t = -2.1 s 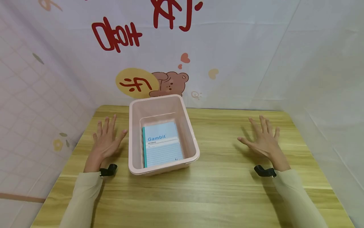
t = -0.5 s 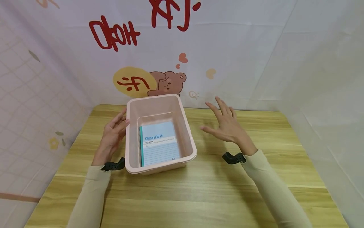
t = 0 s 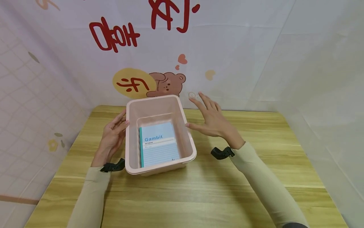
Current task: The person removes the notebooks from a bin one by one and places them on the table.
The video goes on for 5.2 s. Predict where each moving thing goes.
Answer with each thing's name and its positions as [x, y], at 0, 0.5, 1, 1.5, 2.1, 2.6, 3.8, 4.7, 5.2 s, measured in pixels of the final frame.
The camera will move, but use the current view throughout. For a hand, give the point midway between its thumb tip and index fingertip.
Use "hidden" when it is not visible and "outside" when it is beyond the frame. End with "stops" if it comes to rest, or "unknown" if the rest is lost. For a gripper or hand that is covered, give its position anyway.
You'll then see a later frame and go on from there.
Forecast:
right hand: [188, 111] [173, 108] [154, 113] [142, 117] [140, 124] [140, 130] [140, 133] [140, 130] [138, 126]

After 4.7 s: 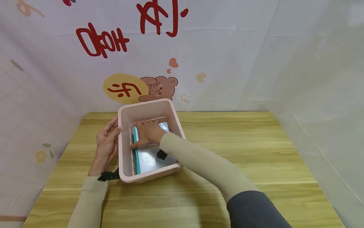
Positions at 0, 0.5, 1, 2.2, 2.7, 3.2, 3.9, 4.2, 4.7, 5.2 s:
light blue Gambit notebook: [154, 148] [152, 144] [150, 139] [152, 113] [178, 101] [200, 105] [213, 117] [214, 122] [213, 129] [212, 131]
right hand: [133, 135] [131, 131] [125, 123] [129, 86] [159, 73] [186, 83] [199, 99] [200, 105] [200, 112] [196, 117]

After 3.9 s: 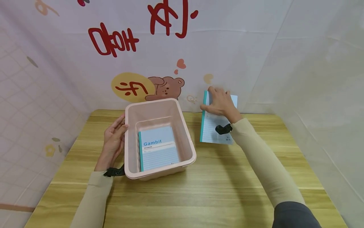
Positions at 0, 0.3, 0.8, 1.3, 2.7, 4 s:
light blue Gambit notebook: [219, 118] [220, 124] [218, 130] stops
right hand: [206, 100] [206, 107] [206, 114] [202, 118] [198, 108] [165, 104]

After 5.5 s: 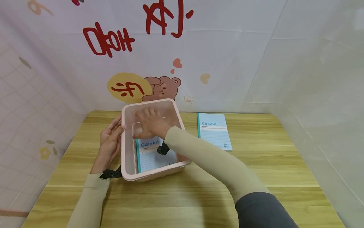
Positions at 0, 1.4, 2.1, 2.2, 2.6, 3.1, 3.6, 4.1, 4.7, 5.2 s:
light blue Gambit notebook: [156, 150] [156, 148] [157, 147] [157, 146] [157, 144] [156, 141] [154, 137] [154, 131] [156, 125] [161, 115]
right hand: [133, 125] [138, 135] [137, 133] [137, 134] [137, 135] [134, 127] [131, 120] [132, 114] [133, 104] [136, 93]

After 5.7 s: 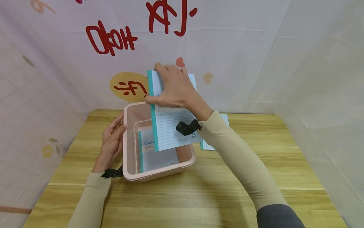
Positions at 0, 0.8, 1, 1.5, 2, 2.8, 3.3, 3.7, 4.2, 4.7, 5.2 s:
light blue Gambit notebook: [175, 110] [220, 109] [231, 110] [248, 120] [256, 128] [254, 132] stops
right hand: [150, 85] [203, 87] [216, 91] [234, 102] [241, 111] [237, 116] [239, 117] [238, 112] [230, 108] [221, 102] [209, 99]

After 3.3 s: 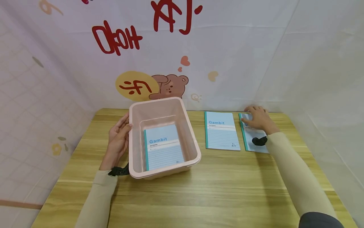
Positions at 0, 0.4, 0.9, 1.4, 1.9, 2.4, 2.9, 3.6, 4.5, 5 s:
right hand: [245, 115] [244, 111] [236, 106] [227, 101] [214, 98] [196, 96] [178, 96] [154, 103] [141, 121] [143, 129]

